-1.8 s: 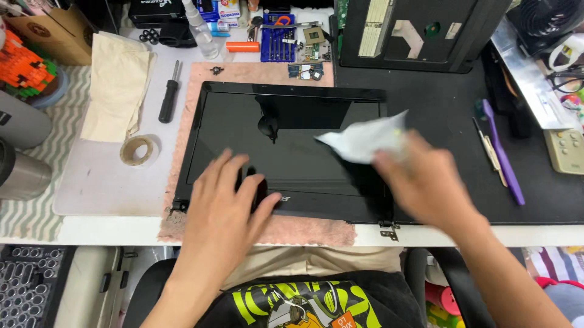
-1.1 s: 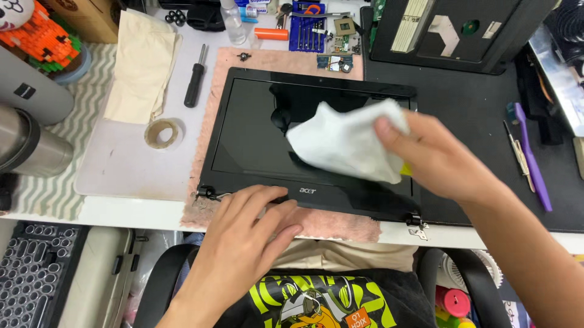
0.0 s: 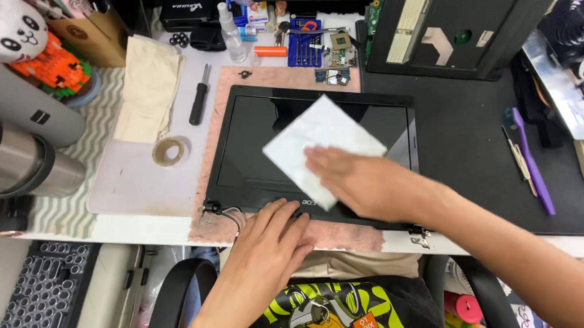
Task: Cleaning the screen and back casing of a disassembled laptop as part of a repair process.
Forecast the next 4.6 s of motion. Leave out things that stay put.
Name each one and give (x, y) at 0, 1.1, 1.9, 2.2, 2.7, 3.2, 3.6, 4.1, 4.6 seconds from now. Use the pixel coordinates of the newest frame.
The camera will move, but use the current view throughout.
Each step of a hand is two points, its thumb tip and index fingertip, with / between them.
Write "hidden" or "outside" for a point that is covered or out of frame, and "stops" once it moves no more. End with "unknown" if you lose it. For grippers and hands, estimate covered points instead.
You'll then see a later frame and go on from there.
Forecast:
black Acer laptop screen assembly: (315, 153) (315, 152) (324, 140) (254, 15) outside (325, 131) (314, 138) (320, 148) (322, 144)
blue-green cleaning cloth with white back: (321, 150) (406, 131) (470, 129) stops
left hand: (312, 244)/(305, 218) (377, 238)/(381, 220) (482, 235)/(530, 144) unknown
right hand: (325, 186)/(306, 162) (450, 104)/(432, 105) (525, 177)/(508, 168) (486, 174)/(473, 166) (422, 153)/(370, 141) (441, 115)/(412, 128) (415, 121)/(402, 143) (433, 129)/(432, 120) (419, 249)/(421, 274)

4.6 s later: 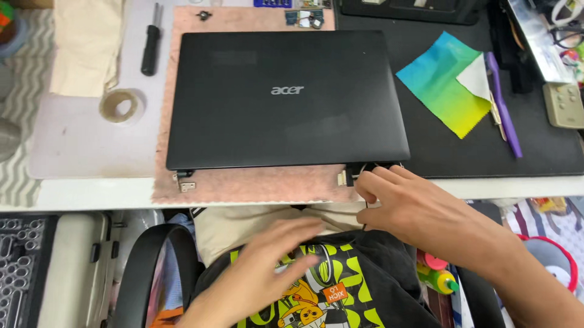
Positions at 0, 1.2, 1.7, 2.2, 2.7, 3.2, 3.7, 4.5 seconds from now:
small clear spray bottle: outside outside outside outside outside outside outside (271, 104)
left hand: (317, 261)/(325, 226) (220, 185)/(214, 167) (174, 215)/(160, 186) (134, 179)/(133, 172) (143, 46)/(127, 26) outside outside outside
right hand: (392, 205)/(393, 229) (265, 186)/(265, 187) (246, 179)/(243, 178) (265, 178)/(269, 183) (334, 122)/(337, 130) (339, 147)/(337, 146) (335, 127)/(328, 95) (256, 115)/(219, 69)

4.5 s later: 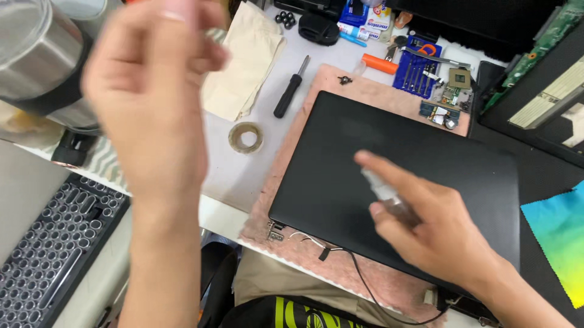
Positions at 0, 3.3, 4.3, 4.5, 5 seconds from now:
small clear spray bottle: (391, 199) (453, 113) (336, 43) stops
left hand: (180, 9)/(187, 20) outside (258, 105)/(258, 87) (271, 105)/(270, 91) (310, 131)/(315, 128)
right hand: (379, 211)/(364, 158) (450, 107)/(445, 75) (355, 22)/outside (447, 110)/(450, 105) outside

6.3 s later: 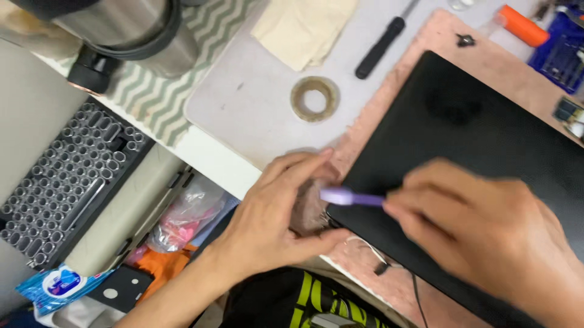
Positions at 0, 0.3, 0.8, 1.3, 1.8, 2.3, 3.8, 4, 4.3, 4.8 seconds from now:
purple toothbrush: (388, 201) (395, 214) (399, 194) (402, 220) (408, 173) (469, 134) (519, 75) (504, 86) (514, 72) (547, 41)
right hand: (400, 203)/(401, 201) (415, 218)/(402, 210) (407, 206)/(399, 199) (424, 234)/(402, 216) (411, 184)/(408, 181) (448, 148)/(449, 143) (483, 97)/(486, 93) (479, 102)/(478, 97) (483, 92)/(487, 90) (497, 66)/(501, 68)

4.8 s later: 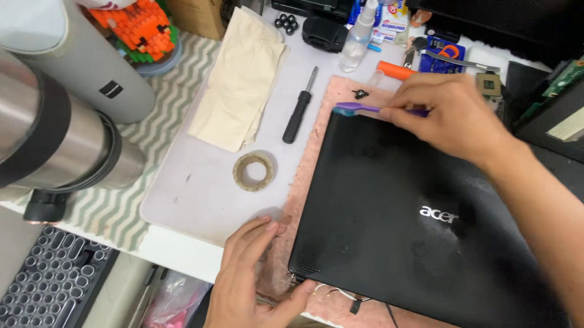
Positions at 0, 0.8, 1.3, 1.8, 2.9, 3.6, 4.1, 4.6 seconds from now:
purple toothbrush: (383, 110) (399, 135) (419, 127) (399, 153) (397, 176) (400, 192) (390, 207) (395, 235)
right hand: (381, 115)/(385, 114) (404, 134)/(404, 134) (418, 131)/(422, 130) (403, 153)/(405, 152) (397, 176)/(400, 173) (400, 195)/(402, 190) (394, 216)/(395, 211) (400, 237)/(394, 231)

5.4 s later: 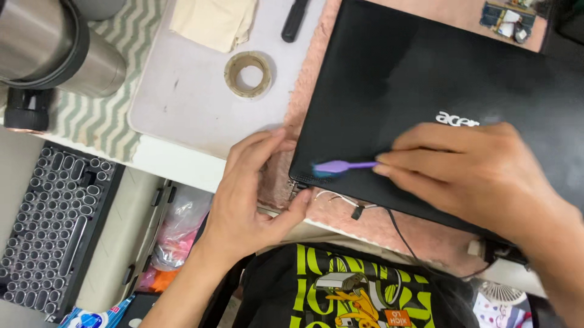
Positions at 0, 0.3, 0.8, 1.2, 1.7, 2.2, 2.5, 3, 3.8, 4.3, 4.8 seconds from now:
purple toothbrush: (379, 164) (400, 166) (409, 182) (416, 196) (435, 165) (427, 150) (433, 136) (453, 94) (450, 76) (479, 52) (463, 69)
right hand: (384, 166)/(387, 167) (402, 169)/(403, 168) (421, 183)/(418, 182) (427, 196)/(426, 188) (442, 170)/(435, 164) (437, 153)/(435, 149) (441, 139)/(442, 133) (448, 107)/(461, 103) (453, 83)/(459, 80) (471, 64)/(479, 60) (466, 74)/(468, 67)

